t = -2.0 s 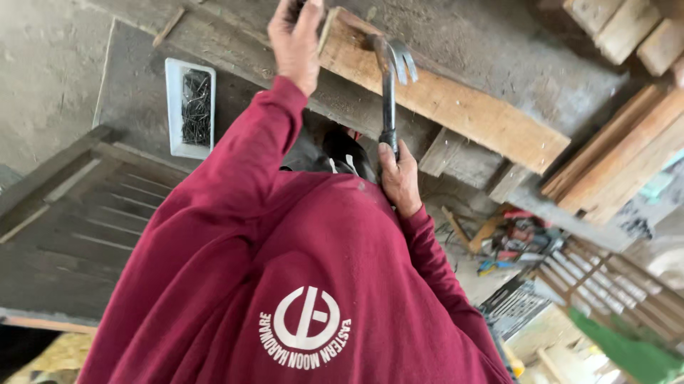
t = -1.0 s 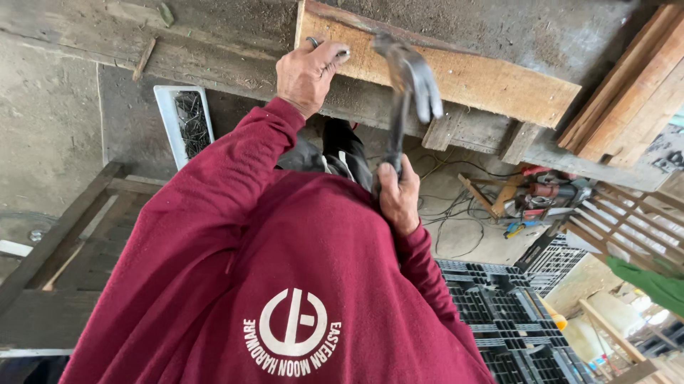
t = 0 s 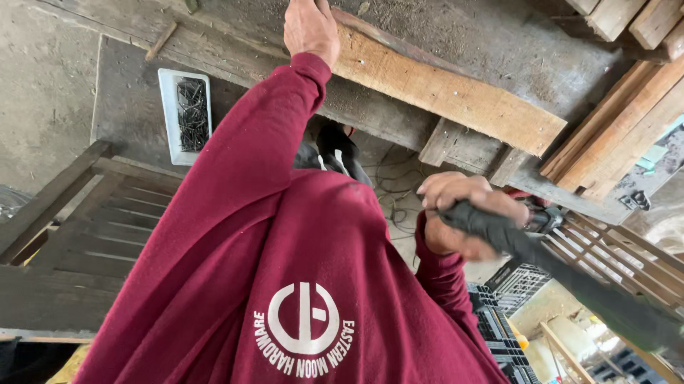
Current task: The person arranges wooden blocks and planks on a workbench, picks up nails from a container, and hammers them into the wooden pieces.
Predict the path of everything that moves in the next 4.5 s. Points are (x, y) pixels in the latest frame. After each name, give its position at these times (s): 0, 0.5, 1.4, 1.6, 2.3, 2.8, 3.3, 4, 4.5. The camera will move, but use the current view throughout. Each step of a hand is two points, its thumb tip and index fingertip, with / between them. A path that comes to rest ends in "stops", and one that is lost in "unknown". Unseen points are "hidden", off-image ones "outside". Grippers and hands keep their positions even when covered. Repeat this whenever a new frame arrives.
claw hammer with black grip: (577, 279) (567, 231) (328, 117) (320, 87) (353, 103) stops
bark-edged plank with blocks attached: (440, 91) (446, 83) (466, 87) (466, 87) outside outside outside outside outside
left hand: outside outside/(318, 3) (371, 41)/(361, 62) (400, 87)/(390, 103) (577, 19)/(551, 17) (524, 14)/outside outside outside outside
right hand: (466, 236)/(465, 191) (436, 208)/(430, 183) (367, 143)/(384, 133) (386, 123)/(401, 101) (550, 113)/(568, 78) outside outside outside outside

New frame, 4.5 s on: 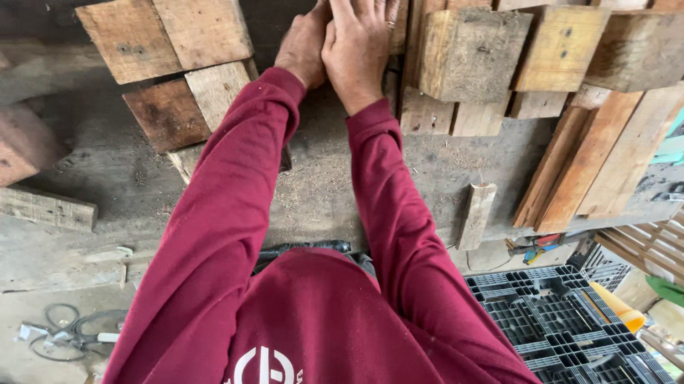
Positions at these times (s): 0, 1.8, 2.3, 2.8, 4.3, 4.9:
orange-tan wooden block: (128, 41) (177, 177) (258, 224) (267, 236) stops
dark red-brown wooden block: (167, 114) (218, 199) (304, 213) stops
pale grey wooden block: (187, 162) (261, 221) (345, 203) (342, 223) (459, 227) (462, 224)
right hand: (334, 20)/outside (275, 229)/(276, 225) (358, 204)/(373, 192) (347, 241)/(348, 207) (436, 247)/(486, 242) (446, 252)/(491, 236)

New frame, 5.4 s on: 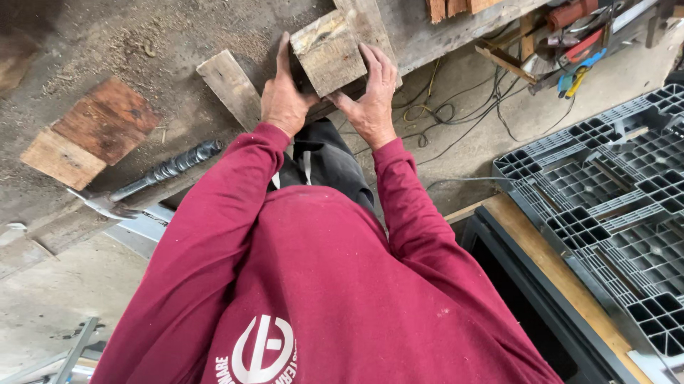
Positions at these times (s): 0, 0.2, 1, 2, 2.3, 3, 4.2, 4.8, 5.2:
claw hammer with black grip: (147, 181) (147, 181) (147, 181) (139, 184) (142, 195) (150, 61) (151, 44) stops
orange-tan wooden block: (63, 159) (63, 159) (63, 159) (63, 159) (63, 159) (85, 161) (102, 163) stops
dark red-brown wooden block: (107, 119) (107, 119) (104, 126) (185, 123) (185, 123) (185, 123) (177, 121) (183, 109) (183, 109)
pale grey wooden block: (327, 53) (319, 41) stops
bunch of dark nails: hidden (276, 99) hidden hidden hidden hidden (66, 180) hidden hidden
left hand: (323, 94)/(280, 33) (300, 97)/(276, 67) (85, 188)/(12, 169) (103, 211)/(115, 214) (116, 243)/(132, 243) (120, 191)/(29, 138) (124, 194)/(32, 154) (163, 142)/(173, 147) (358, 38)/(365, 59)
right hand: (330, 93)/(365, 47) (344, 106)/(367, 82) (131, 149)/(40, 106) (150, 196)/(129, 178) (148, 209)/(136, 197) (167, 82)/(156, 68) (194, 152)/(132, 107) (187, 175)/(142, 139) (402, 19)/outside

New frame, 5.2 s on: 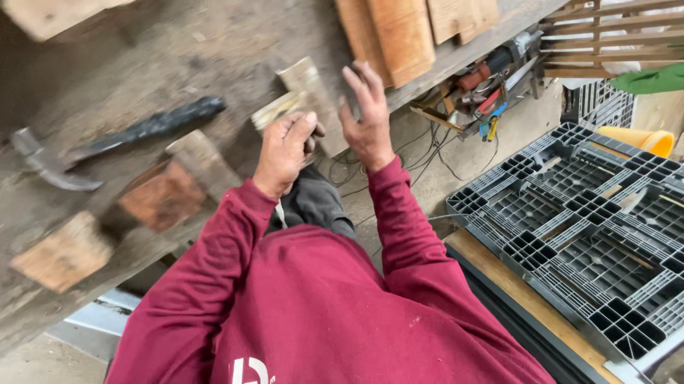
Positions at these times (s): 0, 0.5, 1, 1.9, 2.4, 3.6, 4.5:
pale wooden plank: (462, 16) outside outside (125, 227) (126, 229) (177, 190) (180, 188)
left hand: (311, 119)/(319, 133) (410, 48)/(402, 46) (406, 8)/(393, 9) (192, 206)/(215, 214) (228, 201)/(221, 204) (312, 147)/(270, 95) (314, 145)/(273, 95)
right hand: (343, 102)/(346, 70) (428, 13)/outside (420, 49)/outside (274, 177)/(234, 159) (301, 166)/(295, 96) (293, 148)/(290, 84) (293, 139)/(292, 86)

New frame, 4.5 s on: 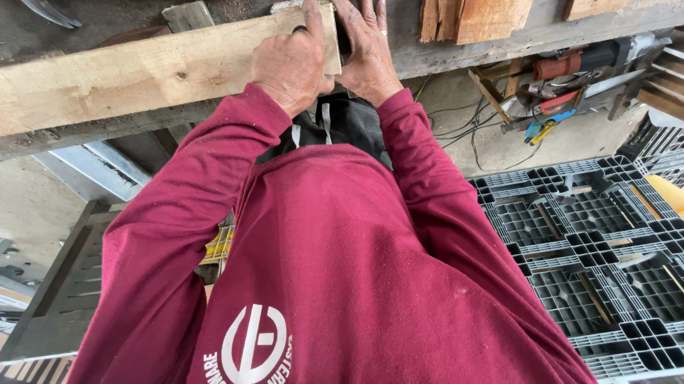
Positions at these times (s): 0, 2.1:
left hand: (332, 82)/outside (284, 30)/(259, 41)

